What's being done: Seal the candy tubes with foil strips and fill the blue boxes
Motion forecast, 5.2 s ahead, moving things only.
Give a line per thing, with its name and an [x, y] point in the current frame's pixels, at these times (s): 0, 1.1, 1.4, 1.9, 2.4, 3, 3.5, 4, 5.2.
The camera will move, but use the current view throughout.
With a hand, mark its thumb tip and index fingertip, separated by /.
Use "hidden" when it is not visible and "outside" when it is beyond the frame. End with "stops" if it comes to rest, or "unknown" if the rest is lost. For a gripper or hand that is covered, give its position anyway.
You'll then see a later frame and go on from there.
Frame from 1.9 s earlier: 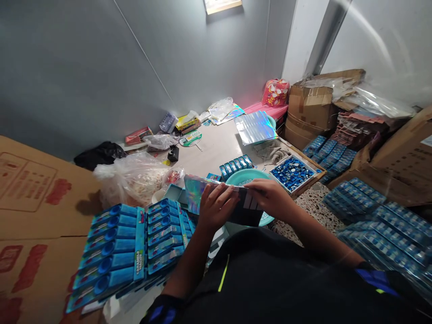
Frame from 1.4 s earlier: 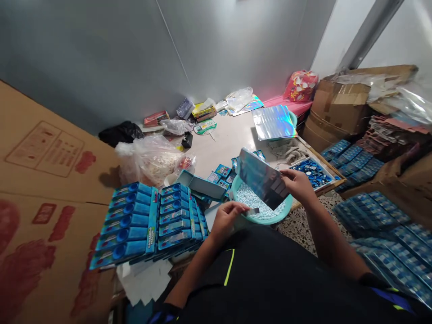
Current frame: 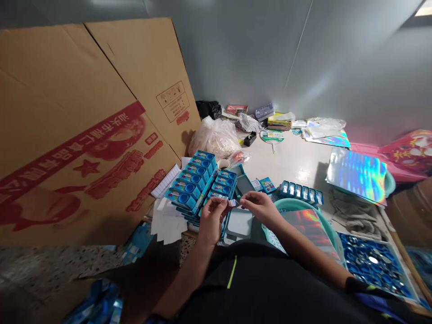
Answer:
holographic foil sheet: [311, 232] [311, 232] [311, 232] [311, 232] [311, 232] [311, 232] [313, 234] [339, 251] [317, 239]
foil strip: [234, 203] [241, 206] [230, 201] [228, 189] [227, 188] hidden hidden hidden hidden
left hand: [227, 201]/[221, 204] [244, 207]/[244, 208] [227, 191]/[227, 194] [224, 186]/[223, 181] [220, 185]/[222, 184] [222, 182]/[226, 180] [290, 209]/[294, 210] [336, 244]/[345, 249] [237, 184]/[230, 181]
right hand: [240, 199]/[241, 201] [254, 193]/[248, 191] [231, 204]/[231, 190] [231, 191]/[233, 186] [231, 190]/[232, 186] [269, 196]/[269, 192] [337, 254]/[337, 250] [344, 253]/[339, 247] [245, 191]/[243, 181]

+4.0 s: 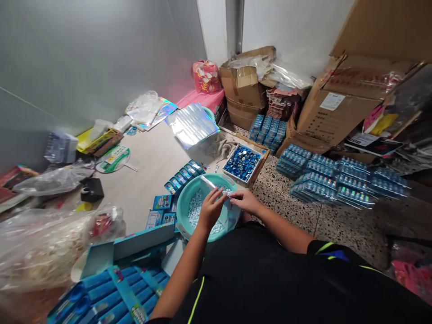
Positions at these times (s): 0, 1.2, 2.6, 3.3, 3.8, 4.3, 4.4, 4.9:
holographic foil sheet: [227, 202] [208, 225] stops
foil strip: hidden outside outside outside [88, 319] [89, 323] outside [105, 318]
left hand: [223, 200]/[228, 195] outside outside outside outside/[65, 317] outside outside outside
right hand: [228, 202]/[226, 199] outside/[88, 313] outside outside/[80, 318] [96, 309]/[112, 290] [92, 318]/[117, 297] [93, 315]/[119, 295] [114, 296]/[120, 297]

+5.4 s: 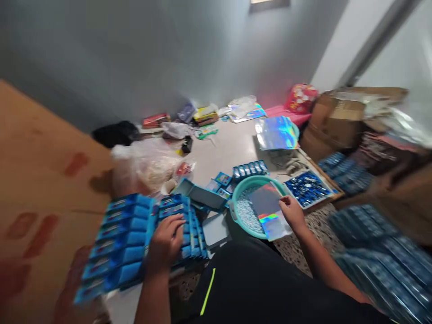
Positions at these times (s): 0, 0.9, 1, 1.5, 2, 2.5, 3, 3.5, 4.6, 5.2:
holographic foil sheet: [271, 212] [298, 208] [297, 207] [285, 213] [281, 209] [277, 209] [276, 214] [276, 213] [269, 212] [269, 212]
foil strip: hidden hidden hidden hidden hidden hidden hidden hidden [191, 223] [173, 225]
left hand: [182, 225]/[190, 221] [286, 201]/[296, 190] [286, 205]/[294, 195] [282, 209]/[287, 208] [273, 206]/[286, 209] [277, 208]/[279, 210] [273, 206]/[286, 207] [275, 216]/[283, 215] [193, 223]/[183, 218] [182, 232]/[169, 220]
right hand: [279, 204]/[279, 203] [317, 225]/[312, 221] [317, 224]/[313, 223] [306, 227]/[301, 221] [294, 215]/[287, 216] [293, 216]/[283, 216] [295, 216]/[290, 224] [299, 217]/[291, 220] [213, 224]/[209, 203] [191, 217]/[174, 216]

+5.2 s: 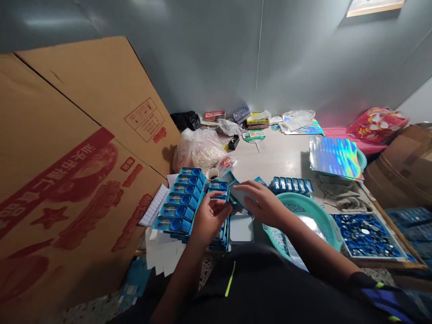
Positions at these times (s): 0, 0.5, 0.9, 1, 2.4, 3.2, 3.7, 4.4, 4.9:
holographic foil sheet: [305, 236] [305, 236] [305, 236] [305, 236] [305, 236] [305, 236] [305, 236] [305, 236] [313, 228]
blue tray of candy tubes: [216, 209] [216, 209] [216, 209] [216, 209] [216, 209] [216, 209] [216, 216] [299, 170] [308, 167]
foil strip: [225, 199] [226, 192] [229, 186] [228, 185] [224, 184] hidden hidden hidden hidden
left hand: [232, 207]/[221, 194] [235, 204]/[223, 186] [224, 191]/[226, 193] [220, 183]/[222, 187] [216, 181]/[215, 173] [210, 241]/[209, 247] unknown
right hand: [244, 198]/[231, 191] [228, 193]/[227, 194] [236, 180]/[238, 182] [237, 179]/[239, 180] [232, 183]/[230, 186] [233, 183]/[231, 184] [227, 187]/[230, 191] [325, 169]/[322, 177] [322, 208]/[324, 208]

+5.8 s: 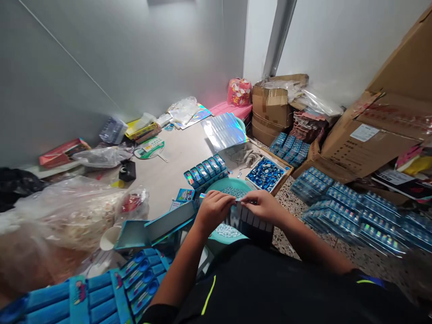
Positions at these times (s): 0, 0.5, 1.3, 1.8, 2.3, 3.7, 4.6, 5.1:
holographic foil sheet: [242, 217] [233, 217] [230, 211] [255, 202] [254, 186] [238, 215] stops
foil strip: hidden hidden hidden hidden hidden outside outside [165, 320]
left hand: [233, 203]/[235, 201] [222, 212]/[230, 206] [226, 206]/[228, 206] unknown
right hand: [242, 204]/[237, 207] [235, 203]/[230, 207] [236, 205]/[234, 215] [263, 197]/[257, 195] [276, 183]/[273, 182] outside [173, 310]/[176, 303] unknown

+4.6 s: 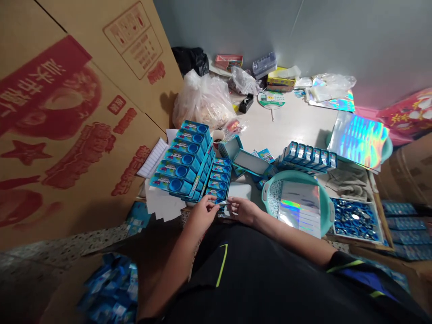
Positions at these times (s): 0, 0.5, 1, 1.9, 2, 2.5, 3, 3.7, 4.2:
holographic foil sheet: [300, 207] [300, 207] [300, 207] [303, 204] [302, 203] [340, 209] [329, 209] [324, 222] [330, 212]
left hand: [220, 206]/[217, 200] [216, 197]/[215, 195] [216, 197]/[216, 195] [264, 219]/[268, 217] [276, 214]/[281, 212] [345, 209]/[353, 206] [342, 211]/[351, 212] [323, 213]/[349, 226] [294, 224]/[295, 226]

